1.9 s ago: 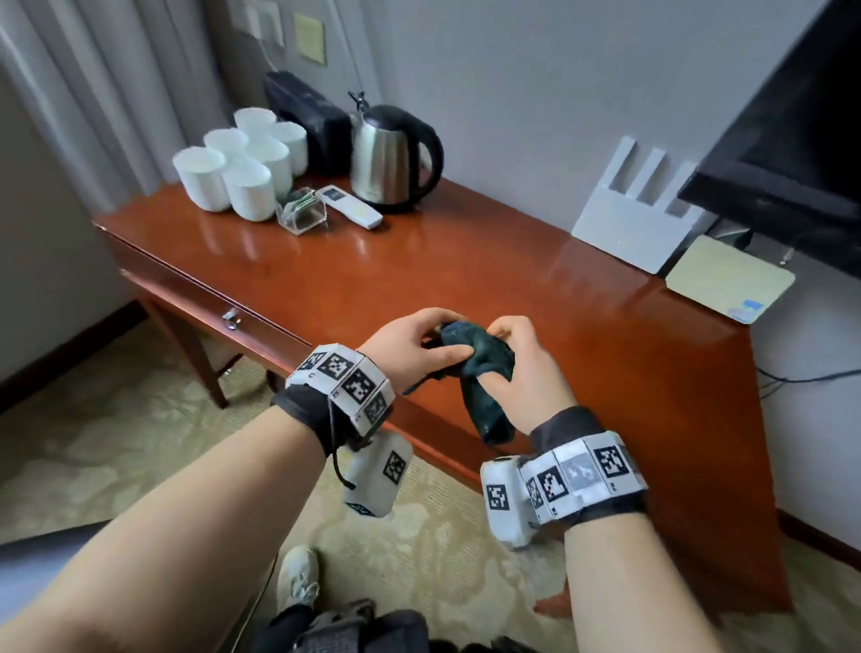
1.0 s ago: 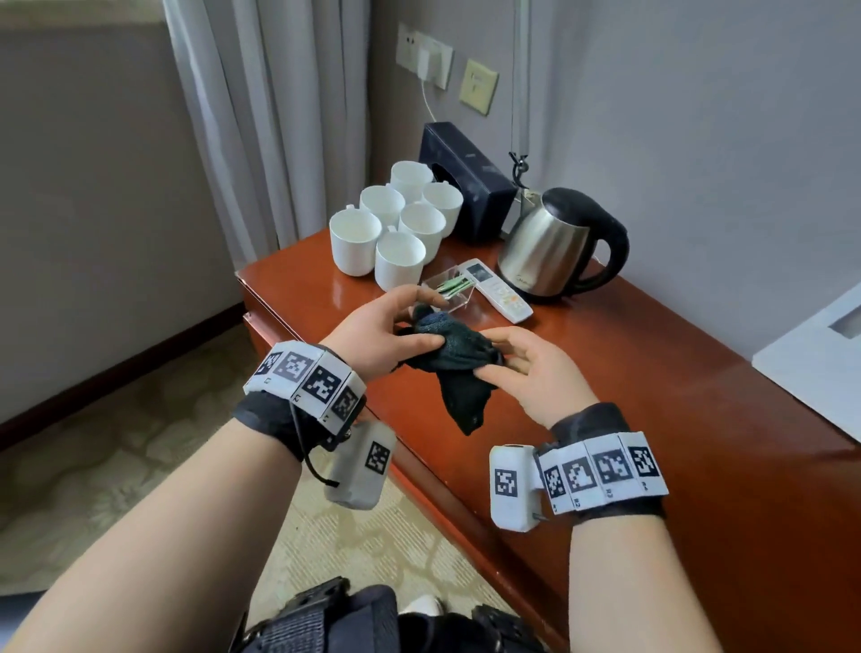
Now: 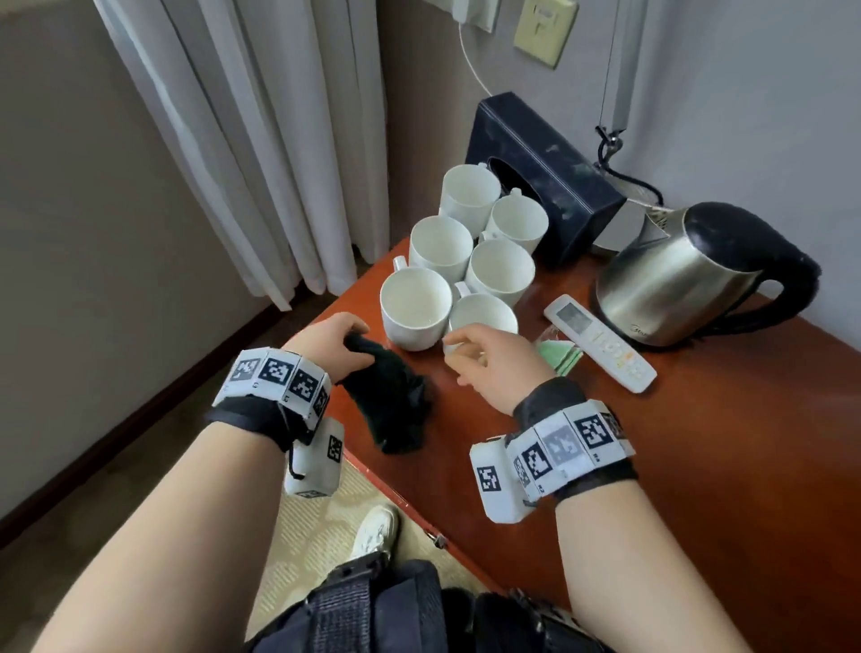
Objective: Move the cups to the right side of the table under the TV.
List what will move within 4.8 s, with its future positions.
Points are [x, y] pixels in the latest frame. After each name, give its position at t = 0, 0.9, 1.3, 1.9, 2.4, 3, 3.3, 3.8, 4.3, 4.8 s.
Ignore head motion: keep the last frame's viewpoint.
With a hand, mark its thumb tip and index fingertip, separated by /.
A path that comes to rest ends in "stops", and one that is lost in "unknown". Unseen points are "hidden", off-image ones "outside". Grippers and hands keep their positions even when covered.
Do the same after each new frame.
white cup: [414, 307] [429, 302] [418, 311] [651, 410] outside outside outside outside outside outside
white cup: [482, 320] [473, 330] [491, 322] [793, 465] outside outside outside outside outside outside
left hand: [370, 359]/[366, 331] [432, 332]/[430, 259] [423, 338]/[426, 270] [662, 459]/[684, 344] outside outside outside outside outside outside
right hand: [446, 356]/[440, 340] [447, 347]/[495, 274] [465, 340]/[520, 271] [766, 504]/outside outside outside outside outside outside outside

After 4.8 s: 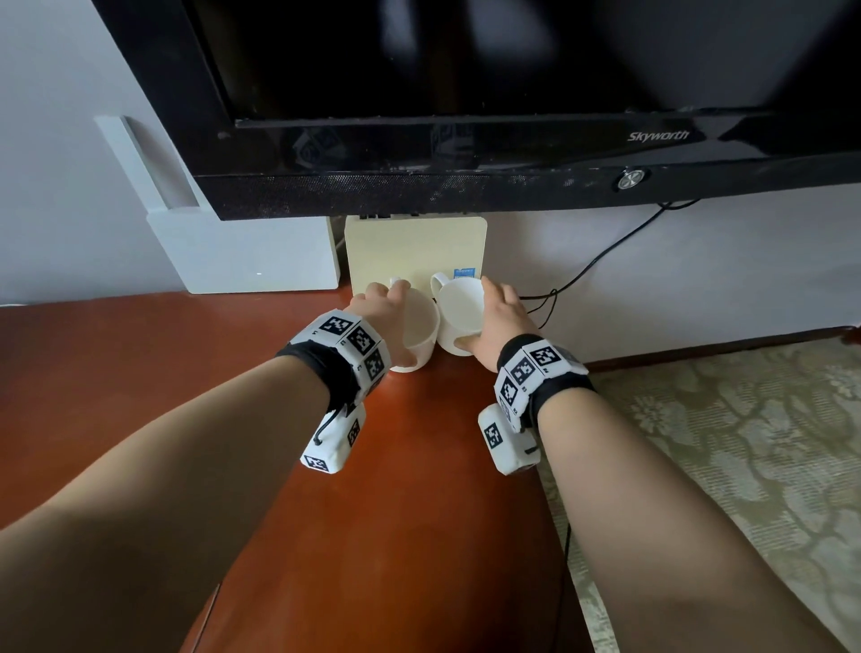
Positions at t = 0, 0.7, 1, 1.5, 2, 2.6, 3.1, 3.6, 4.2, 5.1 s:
left hand: [413, 361]/[400, 284] [405, 371]/[380, 271] [334, 378]/[306, 252] outside unknown
right hand: [457, 341]/[486, 276] [453, 346]/[476, 261] [367, 352]/[385, 234] outside outside outside outside outside unknown

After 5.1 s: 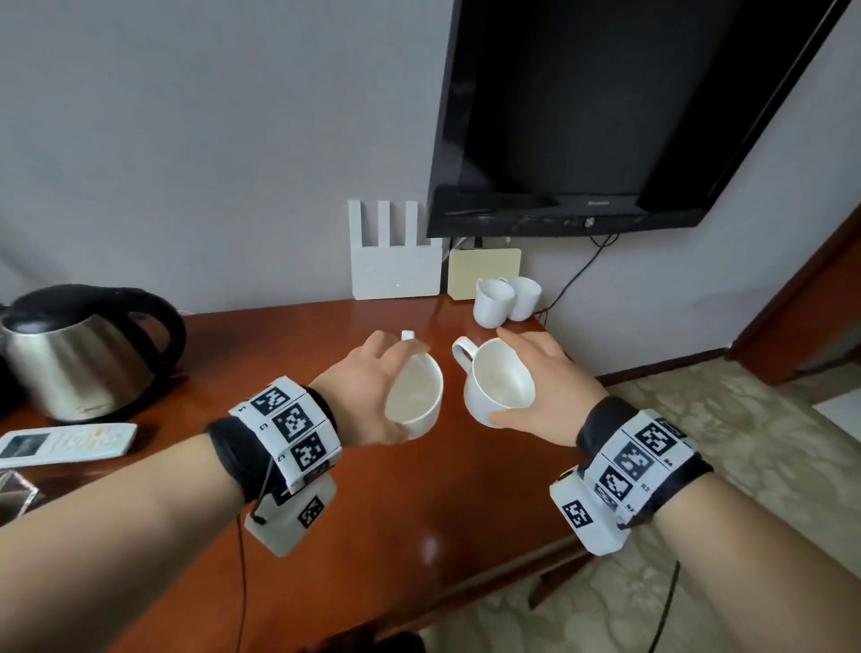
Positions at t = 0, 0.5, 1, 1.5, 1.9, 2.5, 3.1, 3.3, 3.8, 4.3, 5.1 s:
white cup: [413, 393] [488, 348] [514, 345] [511, 336] stops
white cup: [499, 382] [557, 336] [560, 328] [546, 320] stops
left hand: [418, 430]/[428, 338] [502, 363]/[495, 307] [536, 350]/[509, 313] [537, 341]/[499, 307] [533, 336]/[506, 300] [529, 327]/[507, 291] [356, 435]/[336, 360] [239, 508]/[218, 417] [58, 517]/[30, 448] outside outside
right hand: [485, 413]/[493, 330] [555, 353]/[554, 297] [563, 338]/[553, 301] [551, 334]/[543, 295] [553, 330]/[547, 290] [549, 324]/[540, 286] [401, 399]/[368, 348] [302, 454]/[264, 396] [128, 456]/[86, 402] outside outside

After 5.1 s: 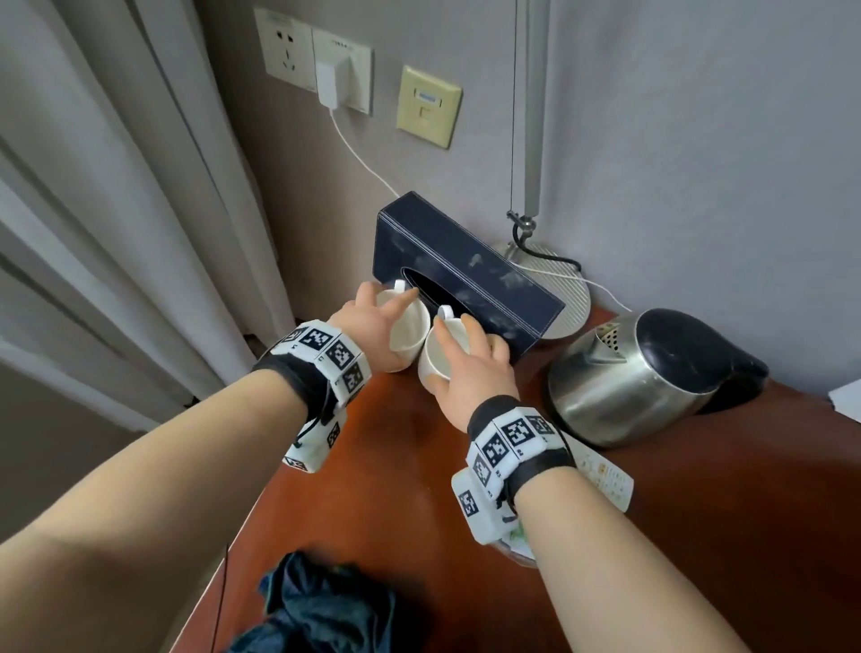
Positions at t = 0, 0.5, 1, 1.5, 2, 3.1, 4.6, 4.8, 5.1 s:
white cup: [404, 326] [399, 362] [468, 402] outside outside outside outside stops
white cup: [441, 353] [442, 383] [570, 422] outside outside outside stops
left hand: [415, 353]/[415, 282] [403, 383]/[405, 316] [470, 435]/[487, 333] outside outside outside outside outside outside
right hand: [432, 370]/[435, 314] [429, 402]/[436, 341] [567, 466]/[579, 353] outside outside outside outside outside outside

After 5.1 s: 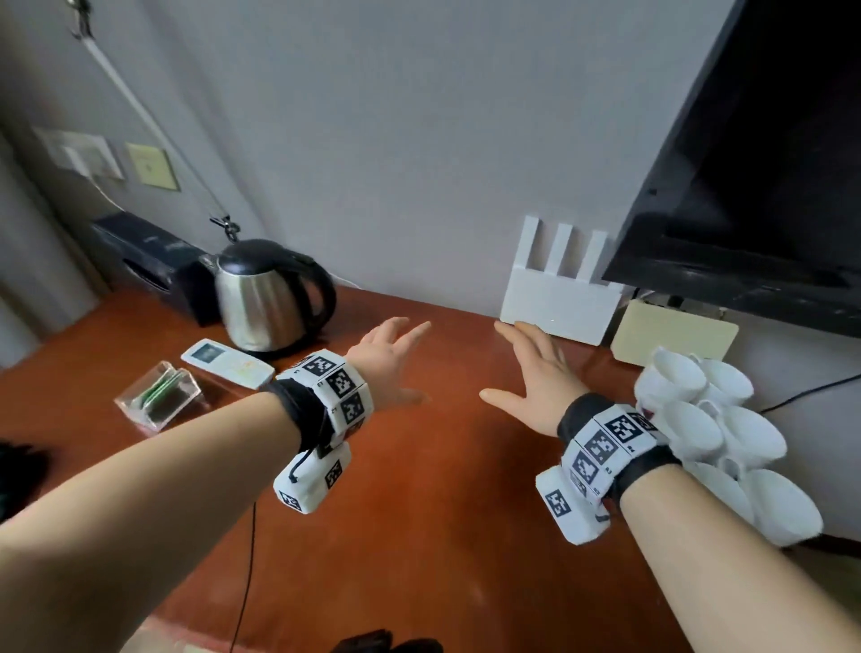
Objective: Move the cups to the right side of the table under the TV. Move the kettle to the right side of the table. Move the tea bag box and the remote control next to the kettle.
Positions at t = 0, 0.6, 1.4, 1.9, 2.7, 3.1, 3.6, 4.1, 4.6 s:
steel electric kettle: [268, 298] [268, 298] [280, 300] [375, 299] [555, 337] [572, 342] stops
left hand: [429, 396]/[430, 318] [218, 297]/[210, 233] [241, 295]/[241, 240] [337, 294]/[343, 227] [555, 329]/[546, 269] [580, 330]/[568, 275] [583, 331]/[570, 275] [510, 332]/[510, 261] [234, 327]/[232, 260]
right hand: [482, 389]/[496, 321] [304, 295]/[322, 252] [314, 282]/[318, 266] [413, 276]/[414, 257] [625, 320]/[618, 296] [645, 324]/[634, 301] [643, 327]/[644, 297] [561, 316]/[578, 268] [318, 322]/[334, 270]

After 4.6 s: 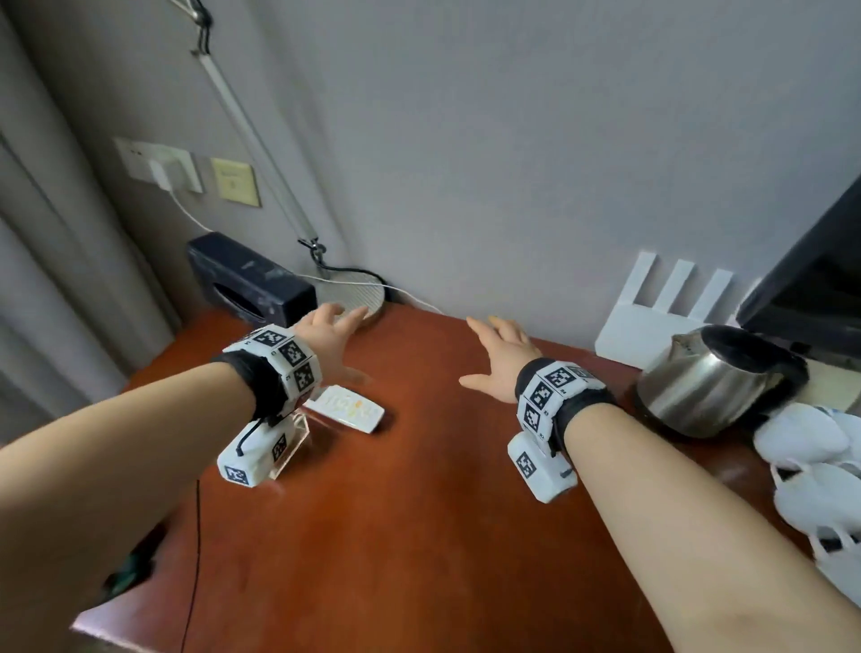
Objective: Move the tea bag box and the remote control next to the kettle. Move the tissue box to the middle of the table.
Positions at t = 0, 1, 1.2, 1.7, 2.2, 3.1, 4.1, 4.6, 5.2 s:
clear tea bag box: [287, 444] [296, 448] [319, 446] [543, 439] [680, 479] [721, 486] [712, 490] [706, 493] hidden
white remote control: [344, 408] [327, 400] [364, 409] [616, 428] [739, 473] [745, 480] [747, 498] [749, 514] hidden
left hand: [374, 379]/[364, 302] [287, 478]/[294, 403] [313, 477]/[320, 406] [548, 475]/[554, 401] [684, 519]/[676, 447] [712, 521]/[697, 452] [637, 448]/[641, 362] [408, 384]/[413, 299] [211, 346]/[208, 282]
right hand: [462, 375]/[471, 315] [339, 430]/[358, 402] [371, 440]/[395, 413] [615, 465]/[642, 448] [723, 510]/[750, 481] [716, 515]/[749, 488] [666, 416]/[686, 358] [447, 366]/[469, 308] [270, 307]/[301, 260]

